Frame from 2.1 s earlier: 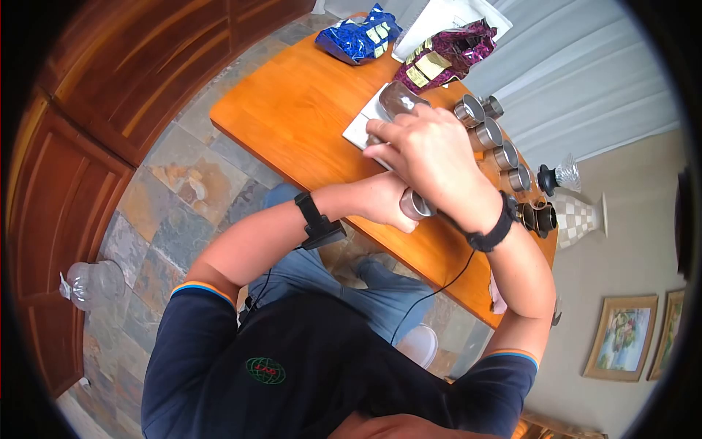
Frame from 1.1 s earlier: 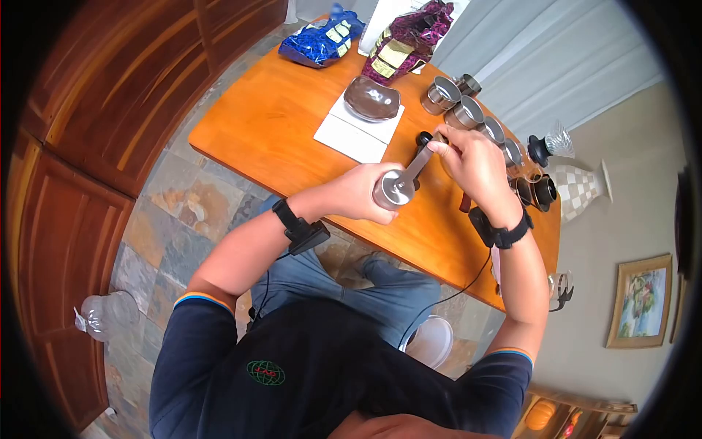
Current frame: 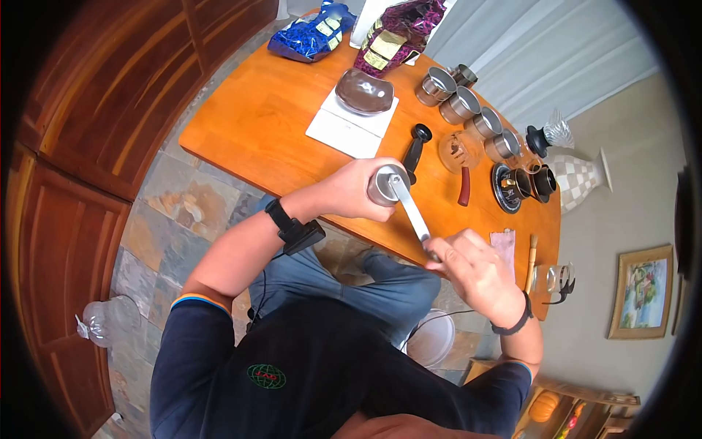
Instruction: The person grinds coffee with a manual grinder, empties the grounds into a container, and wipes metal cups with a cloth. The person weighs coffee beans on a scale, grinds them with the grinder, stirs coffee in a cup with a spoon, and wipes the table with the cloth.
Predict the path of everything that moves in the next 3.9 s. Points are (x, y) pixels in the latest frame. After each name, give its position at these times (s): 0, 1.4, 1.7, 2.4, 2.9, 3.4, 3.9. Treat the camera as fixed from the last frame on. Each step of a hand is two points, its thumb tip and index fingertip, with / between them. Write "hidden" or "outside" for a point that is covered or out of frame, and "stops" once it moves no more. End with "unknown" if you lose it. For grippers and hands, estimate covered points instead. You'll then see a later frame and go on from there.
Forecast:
steel manual coffee grinder: (387, 185) (385, 185) (386, 184) (385, 183) (386, 183) (387, 182) (385, 170)
metal crank handle with knob: (415, 216) (372, 149) (394, 144) (428, 177) (426, 202) (394, 220) hidden
right hand: (436, 264)/(433, 241) (348, 119)/(355, 108) (393, 118)/(397, 102) (454, 186)/(463, 171) (451, 241)/(458, 220) (399, 278)/(392, 253) (343, 244)/(332, 224)

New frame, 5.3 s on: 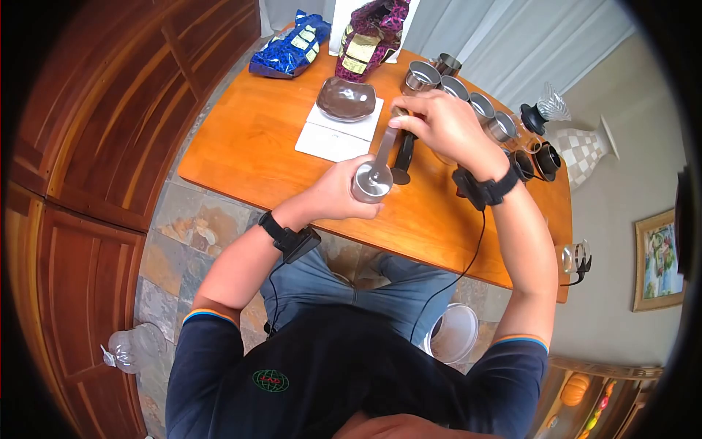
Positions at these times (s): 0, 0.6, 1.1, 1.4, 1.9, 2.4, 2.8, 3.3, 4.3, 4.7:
metal crank handle with knob: (386, 145) (413, 182) (390, 215) (362, 211) (292, 192) (358, 146) (390, 148) (412, 185) (371, 216) (303, 219)
right hand: (396, 124)/(398, 106) (445, 201)/(451, 181) (415, 264)/(404, 243) (363, 266)/(349, 245) (311, 202)/(296, 187) (339, 122)/(335, 104) (405, 128)/(407, 110) (444, 207)/(449, 186) (382, 273)/(370, 246) (314, 235)/(304, 214)

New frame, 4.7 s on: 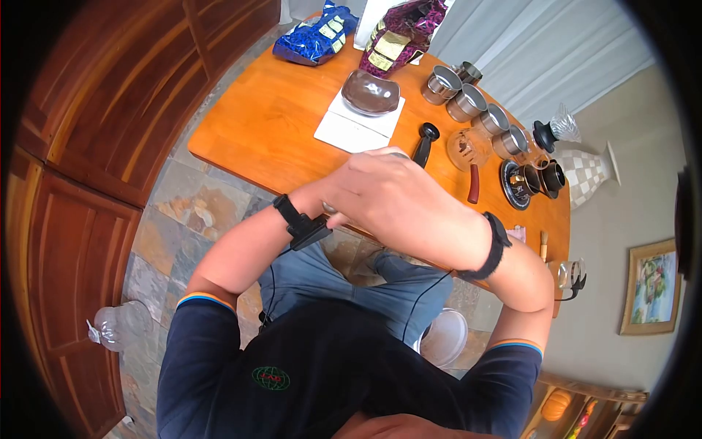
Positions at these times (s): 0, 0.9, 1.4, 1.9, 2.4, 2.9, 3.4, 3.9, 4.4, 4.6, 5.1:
metal crank handle with knob: (329, 206) (406, 140) (430, 167) (427, 197) (380, 202) (312, 170) (383, 138) (423, 158) (420, 199) (401, 207) (386, 178)
left hand: (400, 205)/(405, 179) (400, 202)/(406, 177) (399, 202)/(408, 175) (399, 202)/(406, 174) (402, 198)/(405, 171) (387, 196)/(390, 179) (395, 200)/(402, 176) (397, 200)/(403, 173) (396, 202)/(404, 172) (396, 201)/(404, 172) (396, 198)/(402, 178)
right hand: (338, 224)/(331, 201) (412, 117)/(414, 101) (458, 171)/(467, 155) (452, 239)/(457, 216) (374, 261)/(364, 230) (325, 189)/(317, 162) (368, 109)/(373, 94) (451, 154)/(458, 141) (443, 247)/(446, 221) (412, 265)/(408, 238) (335, 225)/(325, 200)

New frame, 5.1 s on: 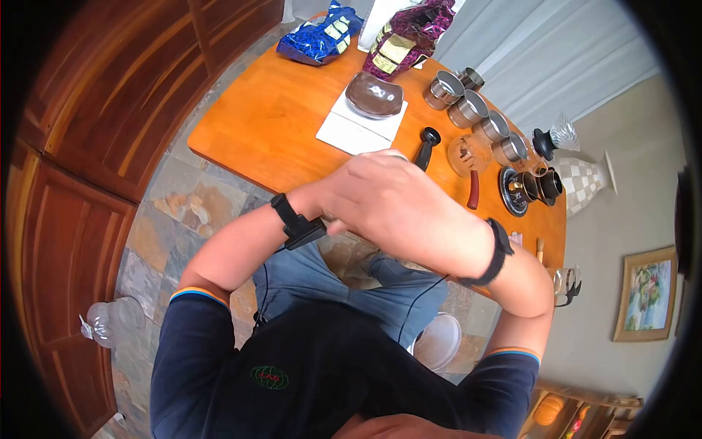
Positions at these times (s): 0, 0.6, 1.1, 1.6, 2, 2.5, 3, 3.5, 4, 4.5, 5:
metal crank handle with knob: (390, 181) (374, 150) (413, 148) (434, 190) (410, 211) (318, 193) (385, 141) (428, 169) (413, 212) (329, 210) (385, 141)
right hand: (339, 228)/(330, 202) (341, 129)/(348, 115) (432, 132)/(436, 115) (462, 218)/(471, 203) (420, 268)/(423, 243) (331, 206)/(333, 188) (369, 114)/(372, 100) (458, 176)/(468, 166) (425, 270)/(428, 244) (338, 224)/(338, 201) (368, 112)/(369, 96)

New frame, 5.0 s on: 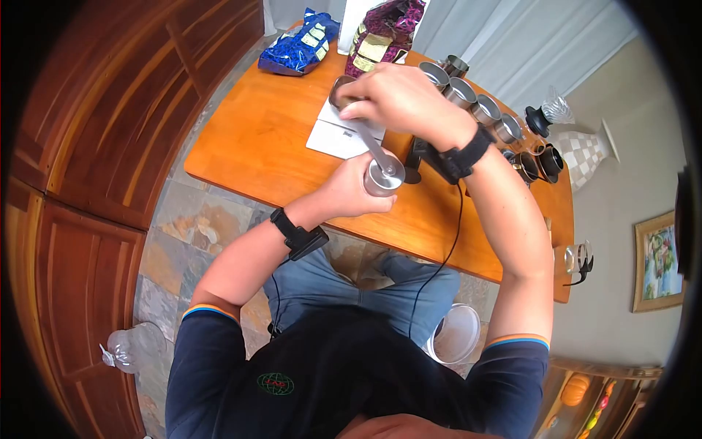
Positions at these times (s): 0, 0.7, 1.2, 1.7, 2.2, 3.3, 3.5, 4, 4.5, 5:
steel manual coffee grinder: (383, 178) (382, 176) (383, 175) (383, 175) (384, 176) (381, 174) (381, 174) (377, 175) (370, 171) (361, 168)
metal crank handle with knob: (370, 142) (422, 180) (397, 210) (314, 207) (377, 138) (412, 201) (402, 209) (389, 210) (396, 207) (401, 197)
left hand: (394, 201)/(395, 174) (393, 199)/(397, 172) (395, 200)/(397, 173) (392, 206)/(397, 174) (394, 201)/(396, 170) (393, 199)/(395, 171) (393, 197)/(394, 171) (394, 197)/(392, 167) (390, 193)/(382, 165) (384, 183)/(372, 156)
right hand: (348, 116)/(348, 100) (453, 207)/(463, 190) (413, 265)/(409, 237) (325, 220)/(322, 197) (362, 110)/(362, 95) (428, 250)/(439, 228) (406, 265)/(418, 238) (368, 267)/(381, 242) (389, 262)/(400, 239) (413, 238)/(423, 218)

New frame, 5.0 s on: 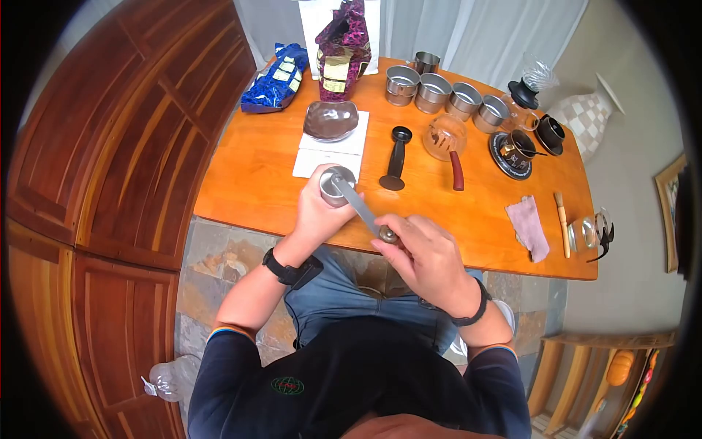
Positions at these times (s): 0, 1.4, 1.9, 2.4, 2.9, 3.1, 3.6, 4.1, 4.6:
steel manual coffee grinder: (337, 187) (202, 218) (220, 201) (319, 192) (429, 200) (438, 198) (427, 195) (415, 196) (405, 193)
metal crank handle with knob: (362, 209) (261, 166) (286, 162) (294, 164) stops
left hand: (362, 197)/(345, 174) (200, 201)/(194, 195) (210, 180)/(209, 174) (308, 167)/(315, 149) (434, 186)/(441, 169) (448, 196)/(452, 178) (441, 191)/(439, 173) (432, 190)/(430, 172) (427, 183)/(420, 165)
right hand: (380, 245)/(384, 224) (259, 194)/(252, 184) (285, 192)/(277, 180) (364, 251)/(364, 204) (420, 250)/(408, 231) (430, 246)/(416, 235) (418, 237)/(411, 230) (403, 239)/(401, 218) (392, 222)/(408, 193)

